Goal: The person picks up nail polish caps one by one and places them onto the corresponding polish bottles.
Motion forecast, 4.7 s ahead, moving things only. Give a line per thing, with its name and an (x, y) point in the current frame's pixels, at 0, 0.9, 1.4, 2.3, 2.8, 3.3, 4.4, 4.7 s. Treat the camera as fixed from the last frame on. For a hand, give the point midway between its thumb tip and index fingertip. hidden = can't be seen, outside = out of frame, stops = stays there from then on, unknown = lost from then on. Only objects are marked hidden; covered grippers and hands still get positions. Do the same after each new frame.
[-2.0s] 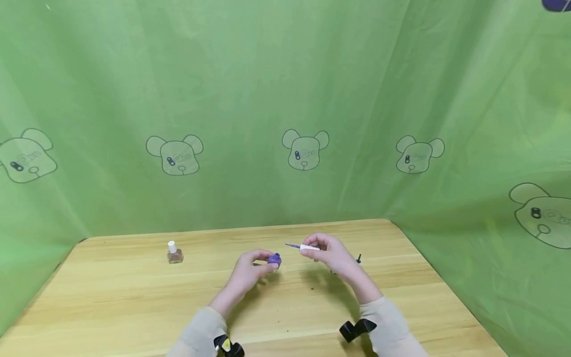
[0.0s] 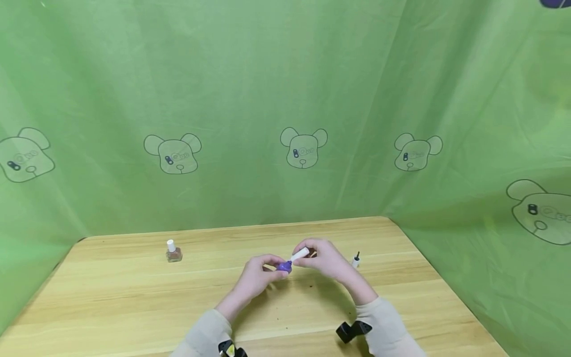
tall white cap with purple brush: (300, 255) (295, 261) (287, 254) stops
right hand: (307, 258) (303, 264) (301, 246) (303, 248) (302, 248) (301, 243) stops

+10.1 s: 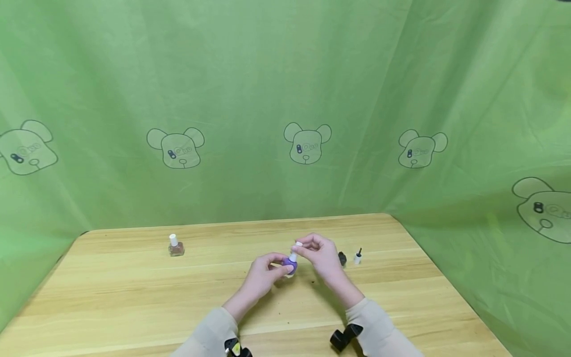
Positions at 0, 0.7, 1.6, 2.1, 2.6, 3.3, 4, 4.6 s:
purple nail polish bottle: (290, 265) (289, 263) (291, 265) (291, 264) (290, 263) (289, 263) (276, 250) (249, 236)
tall white cap with purple brush: (296, 251) (293, 248) (297, 252) (295, 251) (294, 248) (294, 248) (279, 237) (249, 225)
left hand: (305, 262) (304, 259) (308, 262) (306, 261) (305, 259) (305, 260) (293, 246) (265, 233)
right hand: (308, 244) (307, 236) (310, 245) (309, 240) (306, 239) (306, 241) (311, 235) (339, 219)

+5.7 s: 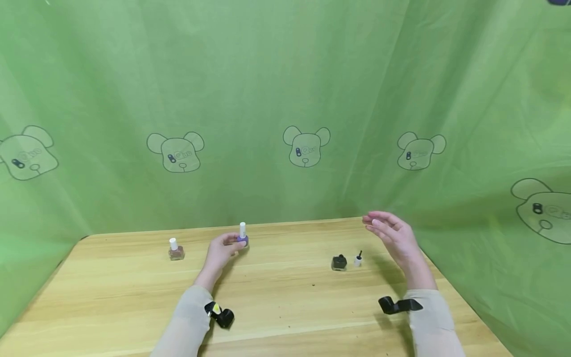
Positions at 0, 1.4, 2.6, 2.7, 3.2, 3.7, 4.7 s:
left hand: (258, 238) (259, 240) (256, 249) (259, 253) (279, 261) (304, 266) (342, 259)
right hand: (384, 218) (374, 247) (368, 256) (368, 257) (368, 257) stops

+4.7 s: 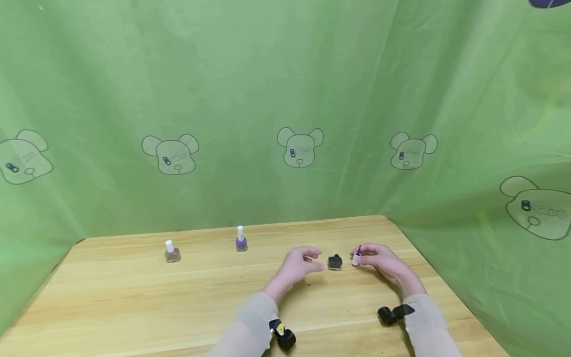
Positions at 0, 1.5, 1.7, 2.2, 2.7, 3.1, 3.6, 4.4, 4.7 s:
black nail polish bottle: (335, 262) (334, 263) (332, 263) (326, 261) (313, 257) stops
short white cap with black brush: (356, 259) (356, 259) (356, 258) (352, 257) (346, 248) (342, 247) (338, 248) (334, 250) (333, 250)
left hand: (337, 258) (347, 262) (345, 263) (338, 261) (327, 257) stops
right hand: (367, 256) (367, 256) (367, 256) (363, 255) (356, 248) (351, 245) (348, 247) (343, 251) (343, 251)

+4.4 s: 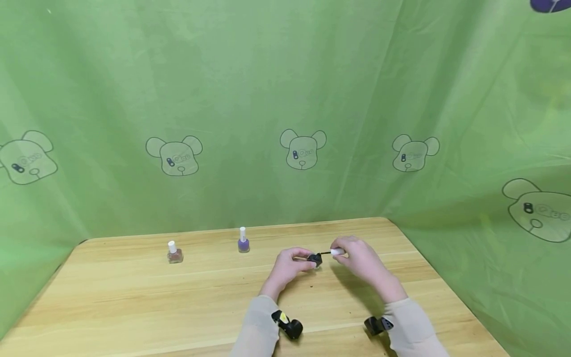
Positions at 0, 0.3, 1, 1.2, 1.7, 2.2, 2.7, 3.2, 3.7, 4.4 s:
short white cap with black brush: (336, 252) (336, 251) (334, 253) (332, 254) (327, 258) (326, 261) (323, 252) stops
right hand: (346, 252) (345, 252) (343, 254) (342, 255) (338, 258) (337, 262) (336, 248) (335, 250) (337, 254) (334, 247)

